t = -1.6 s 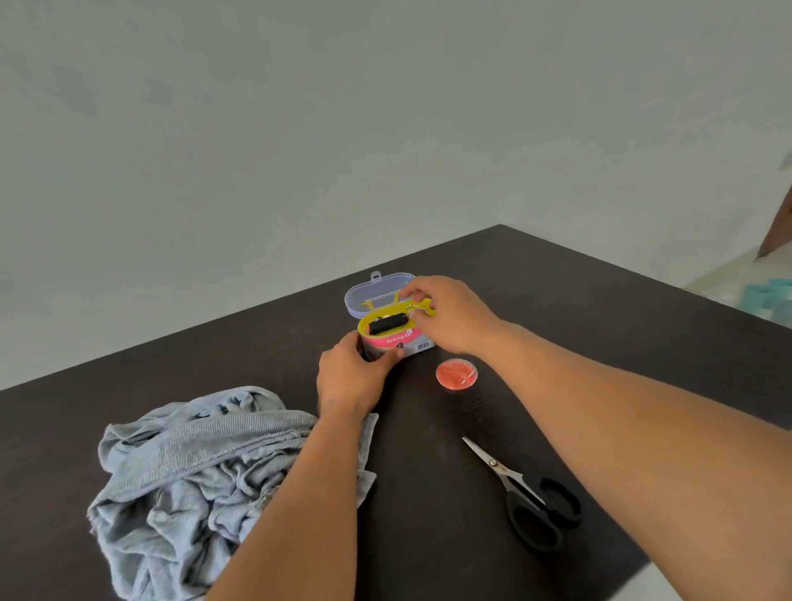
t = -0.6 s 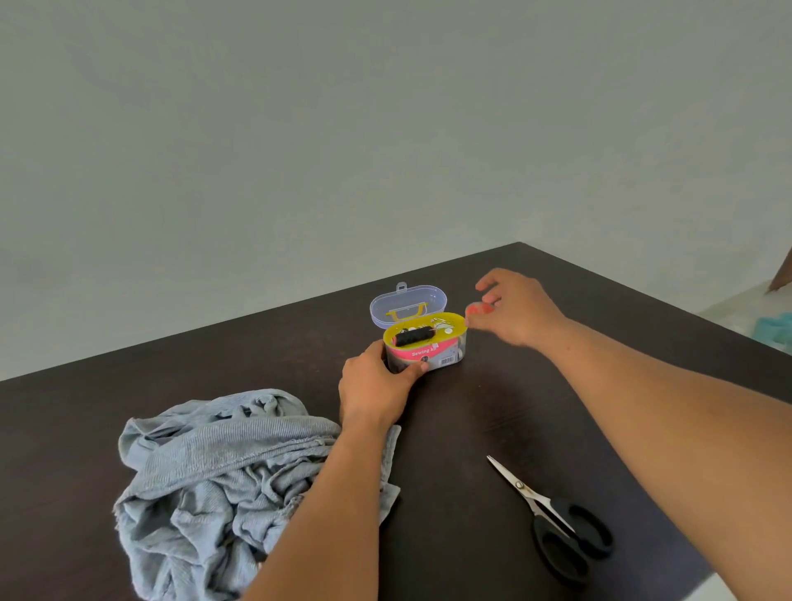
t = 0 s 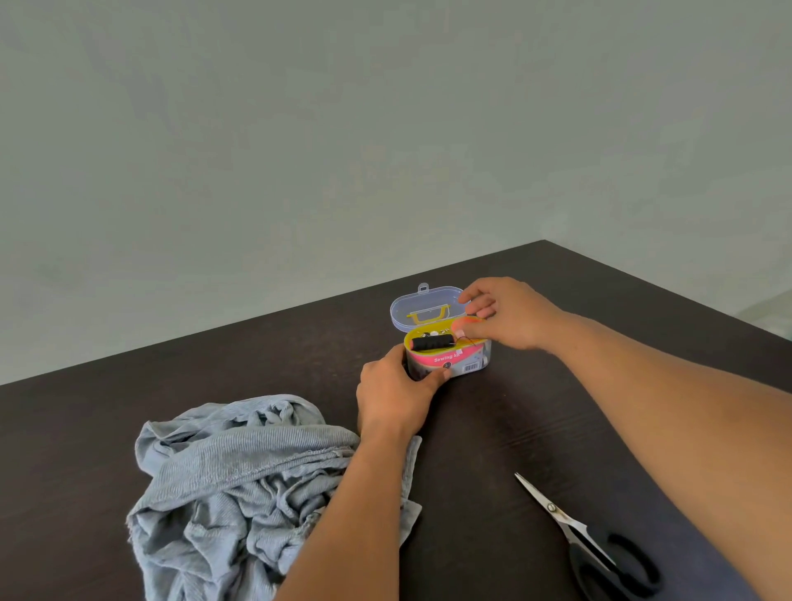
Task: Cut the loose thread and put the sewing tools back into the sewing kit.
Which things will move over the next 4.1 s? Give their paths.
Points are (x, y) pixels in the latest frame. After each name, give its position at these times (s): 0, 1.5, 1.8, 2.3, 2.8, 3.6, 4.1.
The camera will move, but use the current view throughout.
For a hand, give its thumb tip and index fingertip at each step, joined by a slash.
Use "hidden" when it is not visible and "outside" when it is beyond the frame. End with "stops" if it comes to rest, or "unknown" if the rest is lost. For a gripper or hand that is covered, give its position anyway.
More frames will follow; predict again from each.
clear plastic sewing kit box with hinged lid: (445, 346) (450, 348) (454, 354) (447, 358) (465, 375) (464, 369) (470, 354)
round red needle case: (467, 325) hidden hidden hidden hidden (489, 340) (489, 340)
black-handled scissors: (584, 539) (584, 539) (584, 539) (584, 539) (584, 539) (567, 501) (539, 314)
right hand: (455, 331)/(457, 300) (452, 358)/(438, 318) (460, 372)/(443, 319) (460, 362)/(445, 329) (493, 390)/(470, 353) (579, 572)/(589, 502) (545, 345)/(541, 311)

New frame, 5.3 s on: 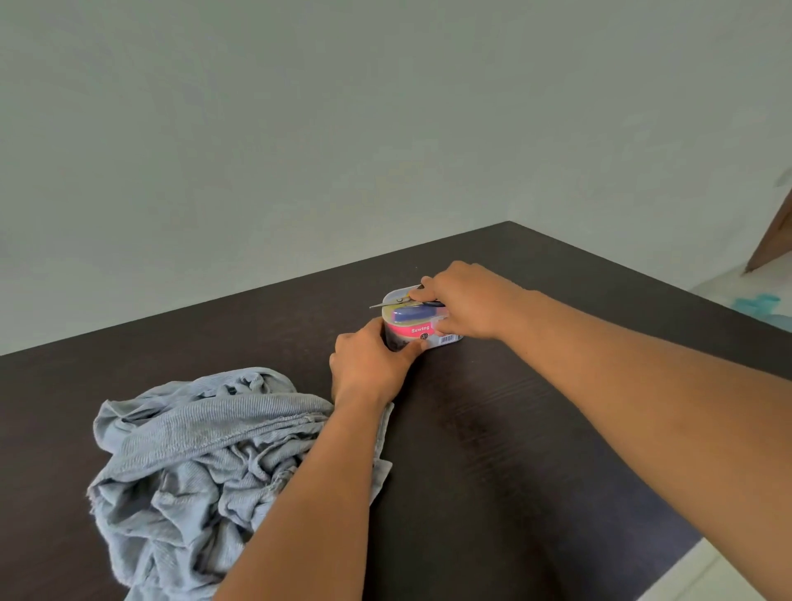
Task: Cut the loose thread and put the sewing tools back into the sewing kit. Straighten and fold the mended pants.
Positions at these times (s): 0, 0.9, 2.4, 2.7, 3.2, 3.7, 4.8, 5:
black-handled scissors: (421, 302) (425, 295) (435, 285) stops
light grey garment: (200, 473) (200, 473) outside hidden outside outside (49, 512) (98, 410)
left hand: (429, 333)/(396, 325) (429, 332)/(396, 324) outside unknown
right hand: (438, 324)/(413, 296) (436, 327)/(415, 282) (161, 55)/(158, 48) outside outside/(270, 59) (336, 209)/(305, 189) (142, 132)/(91, 175) (167, 52)/(152, 85)

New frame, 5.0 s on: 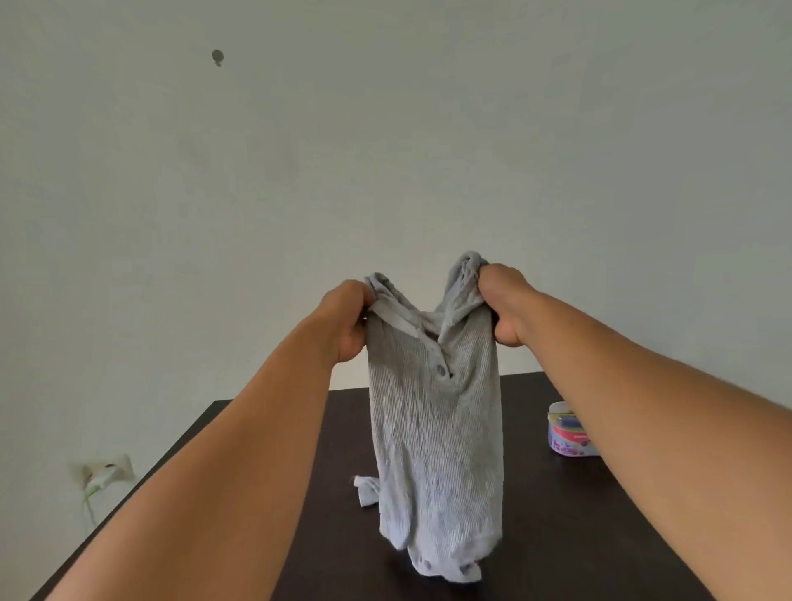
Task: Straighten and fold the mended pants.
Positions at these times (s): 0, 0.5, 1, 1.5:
light grey garment: (437, 427) (428, 430) (431, 509) (416, 494)
left hand: (368, 311)/(387, 298) (371, 357)/(394, 356) (406, 463)/(368, 417) (403, 492)/(373, 453)
right hand: (476, 278)/(459, 285) (449, 323)/(436, 347) (463, 429)/(460, 421) (431, 493)/(438, 447)

